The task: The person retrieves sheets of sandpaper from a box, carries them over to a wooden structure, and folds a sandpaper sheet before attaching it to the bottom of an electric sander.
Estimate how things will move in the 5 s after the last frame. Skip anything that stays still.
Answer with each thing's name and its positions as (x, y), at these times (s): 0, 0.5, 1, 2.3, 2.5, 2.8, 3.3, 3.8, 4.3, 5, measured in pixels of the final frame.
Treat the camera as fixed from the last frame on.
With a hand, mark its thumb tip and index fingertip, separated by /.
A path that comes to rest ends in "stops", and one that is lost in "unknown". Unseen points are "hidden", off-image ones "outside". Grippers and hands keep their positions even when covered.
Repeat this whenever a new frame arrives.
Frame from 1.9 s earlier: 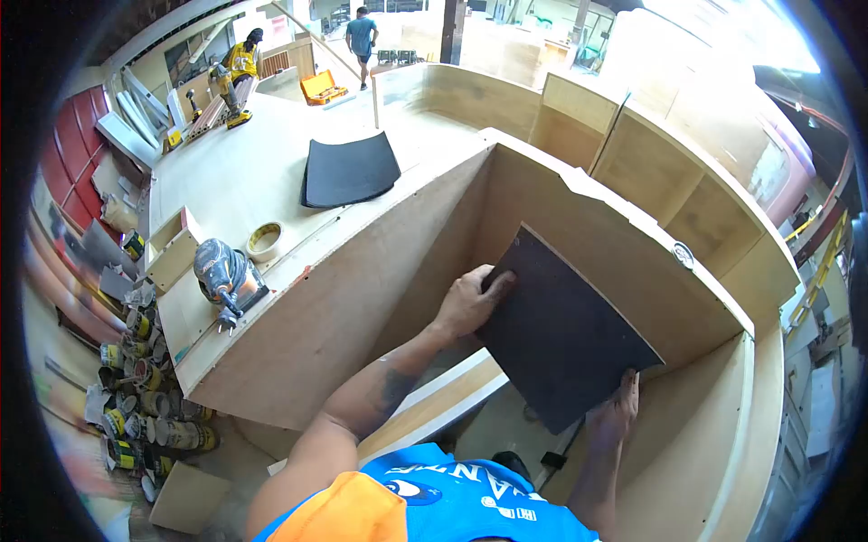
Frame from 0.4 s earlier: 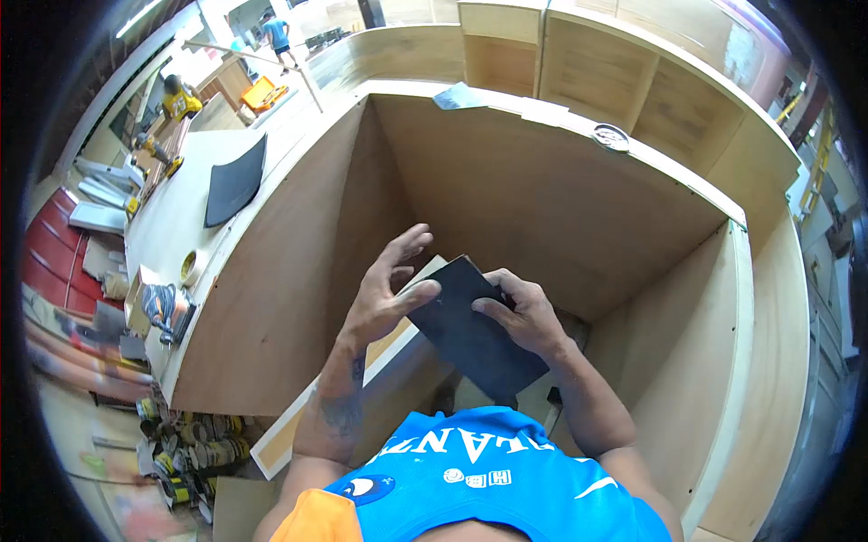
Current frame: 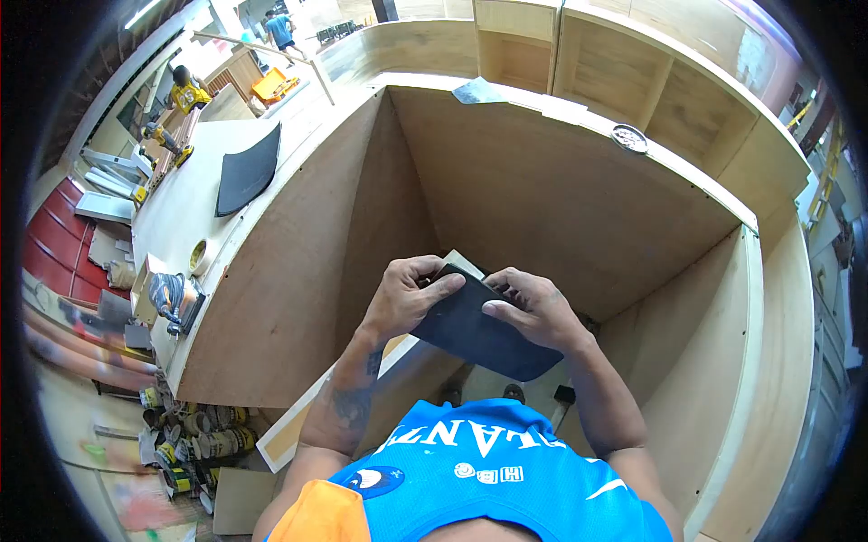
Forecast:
black sandpaper sheet: (481, 329) (468, 309) (476, 312) (504, 327) (506, 326) (505, 330) (503, 331) stops
left hand: (460, 277)/(460, 276) (416, 267)/(419, 270) (412, 277)/(407, 259) (479, 300)/(477, 300) (477, 304)/(473, 302) (474, 309)/(470, 304) (472, 310)/(467, 308) (479, 313)/(470, 310) (487, 312)/(482, 312) (487, 314)/(481, 311)
right hand: (492, 306)/(493, 285) (534, 302)/(529, 284) (544, 288)/(542, 272) (544, 272)/(545, 247) (549, 272)/(548, 251) (549, 271)/(547, 263) (546, 269)/(545, 266) (542, 266)/(541, 265) stops

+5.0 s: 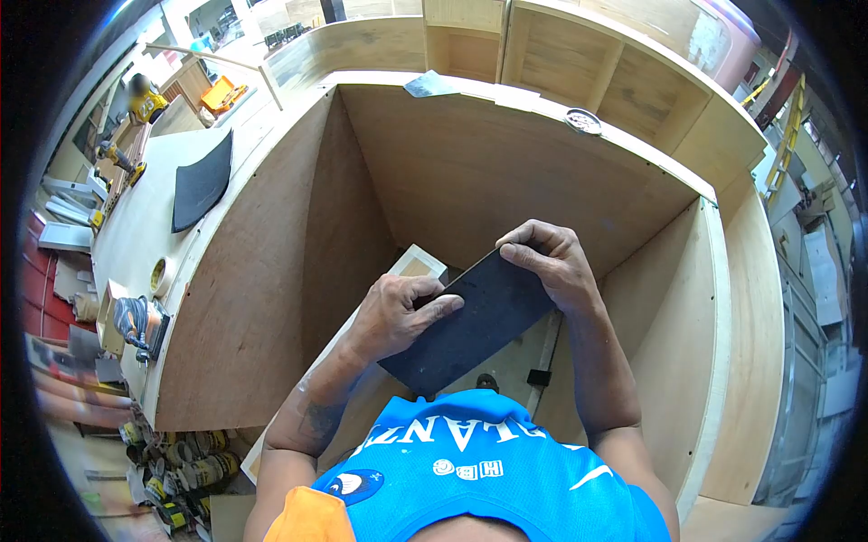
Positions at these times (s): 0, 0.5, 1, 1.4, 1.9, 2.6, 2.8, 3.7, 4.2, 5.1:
black sandpaper sheet: (472, 320) (471, 321) (442, 258) (444, 270) (448, 286) (443, 276) (442, 278) (420, 267) (412, 259) (388, 236)
left hand: (458, 300)/(451, 299) (456, 296)/(448, 302) (404, 234)/(404, 260) (402, 245)/(401, 270) (409, 257)/(405, 283) (405, 250)/(405, 273) (402, 253)/(403, 278) (378, 248)/(374, 279) (369, 238)/(367, 270) (343, 221)/(337, 257)
right hand: (502, 245)/(502, 243) (499, 244)/(497, 242) (472, 246)/(461, 241) (481, 231)/(474, 228) (509, 221)/(510, 249) (488, 249)/(485, 280) (491, 244)/(493, 279) (459, 274)/(468, 304) (450, 285)/(460, 314) (432, 295)/(445, 308)

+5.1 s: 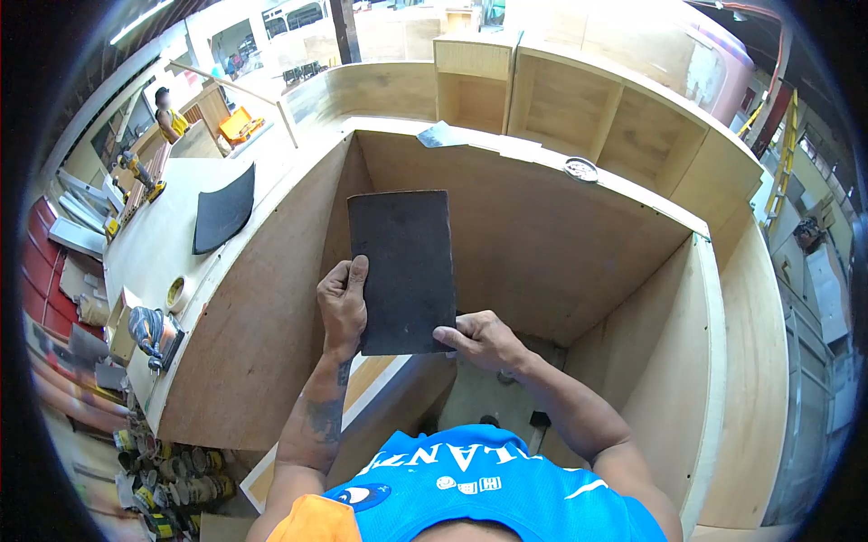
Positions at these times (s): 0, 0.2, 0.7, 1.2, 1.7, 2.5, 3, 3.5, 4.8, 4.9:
black sandpaper sheet: (403, 272) (395, 268) (379, 261) (310, 267) (299, 270) (294, 244) (329, 245) (333, 241) (368, 252) (366, 252)
metal scraper blade: (441, 135) (441, 135) (441, 135) (441, 135) (441, 135) (401, 238) (413, 253) (423, 240) (425, 223) (413, 213)
left hand: (364, 256)/(357, 288) (355, 252)/(350, 285) (335, 249)/(340, 279) (271, 272)/(289, 269) (298, 288)/(296, 273) (292, 249)/(290, 243) (330, 256)/(332, 248) (346, 255)/(350, 250) (362, 270)/(371, 264) (364, 273)/(376, 266)
right hand: (440, 326)/(452, 340) (434, 321)/(446, 335) (424, 317)/(452, 334) (375, 320)/(403, 331) (424, 194)/(421, 212) (425, 230)/(416, 230) (419, 232)/(414, 239) (438, 206)/(429, 228) (433, 191)/(435, 217) (432, 183)/(434, 210)

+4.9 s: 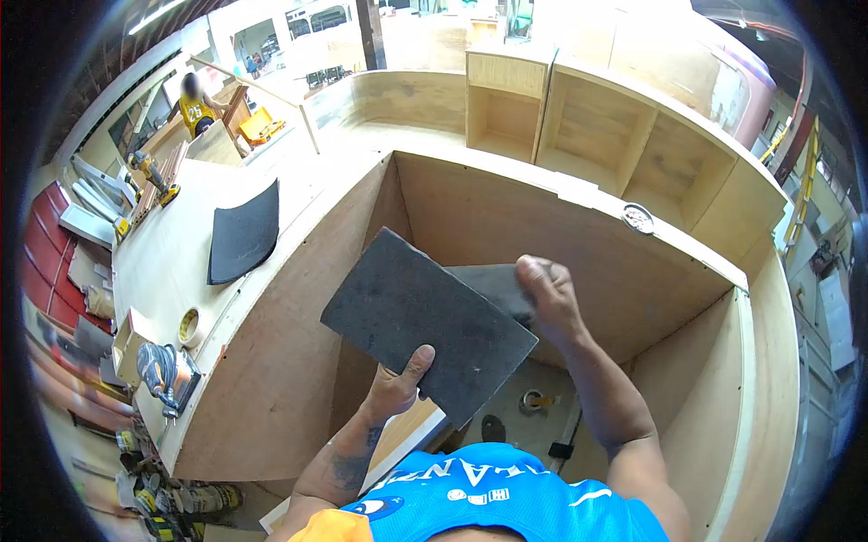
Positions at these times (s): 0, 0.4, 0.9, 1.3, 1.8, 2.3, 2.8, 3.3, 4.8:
black sandpaper sheet: (427, 322) (453, 338) (406, 337) (363, 370) (368, 346) (297, 418) (321, 404) (404, 332) (441, 375)
metal scraper blade: (494, 290) (495, 270) (511, 178) (504, 164) stops
left hand: (429, 352)/(435, 334) (443, 363)/(452, 344) (405, 358)/(408, 338) (370, 397)/(360, 371) (374, 374)/(363, 354) (298, 428)/(296, 411) (291, 413)/(299, 389) (366, 379)/(378, 327) (407, 358)/(409, 345)
right hand: (518, 255)/(518, 288) (517, 234)/(512, 266) (547, 168)/(534, 183) (520, 156)/(529, 166) (409, 298)/(407, 284) (267, 230)/(279, 230) (364, 387)/(318, 369) (428, 334)/(442, 310) (462, 330)/(462, 322)

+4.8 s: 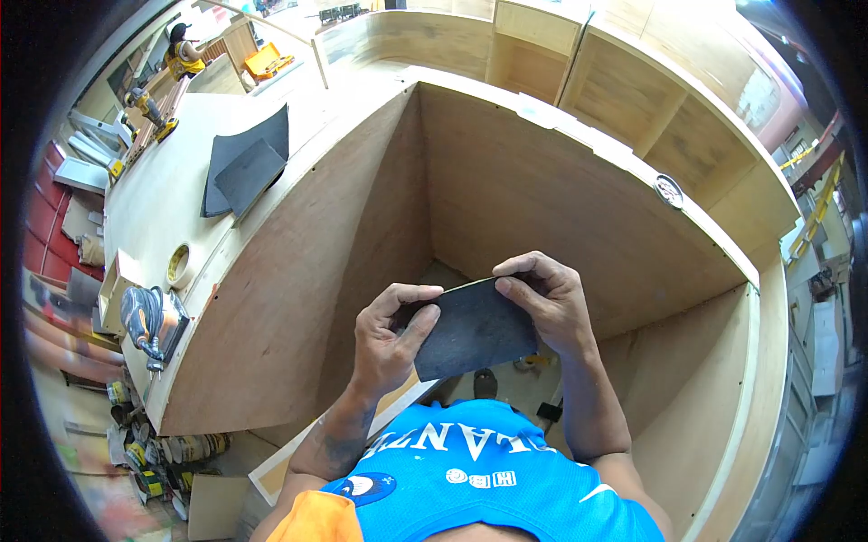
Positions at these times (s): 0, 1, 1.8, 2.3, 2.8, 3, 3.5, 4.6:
black sandpaper sheet: (472, 329) (488, 320) (483, 302) (484, 293) (485, 285) (485, 283) (483, 274) (500, 283)
left hand: (435, 307)/(437, 292) (469, 301)/(461, 319) (452, 277)/(443, 307) (457, 268)/(441, 299) (458, 258)/(443, 290) (459, 259)/(441, 289) (460, 253)/(439, 286) (470, 270)/(460, 300)
right hand: (501, 279)/(500, 271) (505, 314)/(499, 294) (508, 322)/(500, 336) (506, 317)/(502, 333) (496, 331)/(492, 332) (500, 327)/(496, 342) (509, 315)/(506, 340) (530, 239)/(536, 265)

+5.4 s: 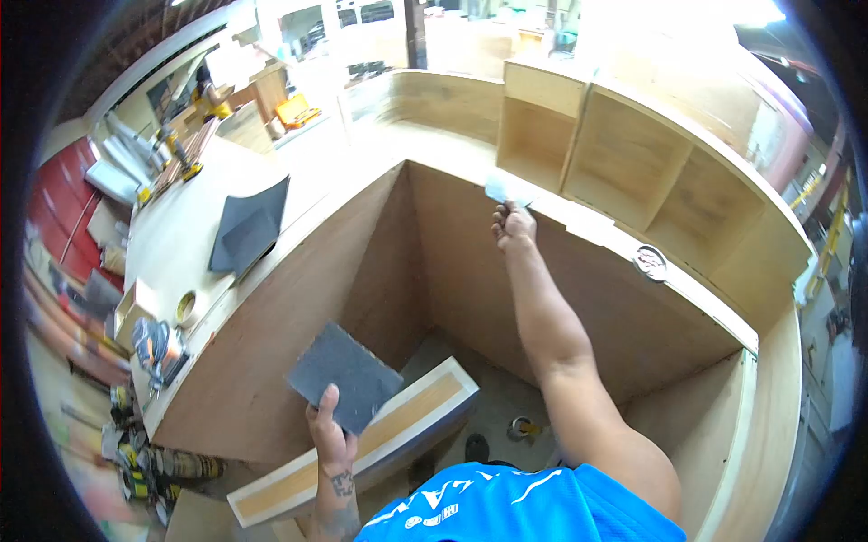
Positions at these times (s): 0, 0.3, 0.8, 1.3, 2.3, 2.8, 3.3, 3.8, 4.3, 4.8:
black sandpaper sheet: (345, 377) (290, 352) (295, 338) (327, 349) (367, 365) (365, 370) (333, 378) (233, 384) (169, 339) (241, 240)
black sandpaper half sheet: (252, 240) (252, 240) (252, 240) (252, 240) (252, 240) (252, 240) (252, 240) (252, 240) (250, 222) (386, 199)
metal scraper blade: (507, 190) (447, 253) (364, 378) (395, 365) (408, 336) (440, 236) (503, 182) (389, 205) stops
left hand: (333, 385)/(337, 368) (280, 360)/(285, 343) (287, 341)/(294, 325) (335, 362)/(335, 346) (370, 379)/(381, 371) (365, 383)/(374, 378) (331, 387)/(339, 387) (243, 391)/(256, 396) (182, 338)/(198, 343) (223, 228)/(221, 250)
right hand: (509, 193)/(503, 199) (471, 268)/(468, 258) (402, 371)/(392, 365) (409, 353)/(401, 354) (450, 288)/(438, 298) (503, 213)/(486, 223) (520, 178)/(530, 187) (461, 171)/(473, 157) (248, 216)/(247, 212) (412, 200)/(408, 186)

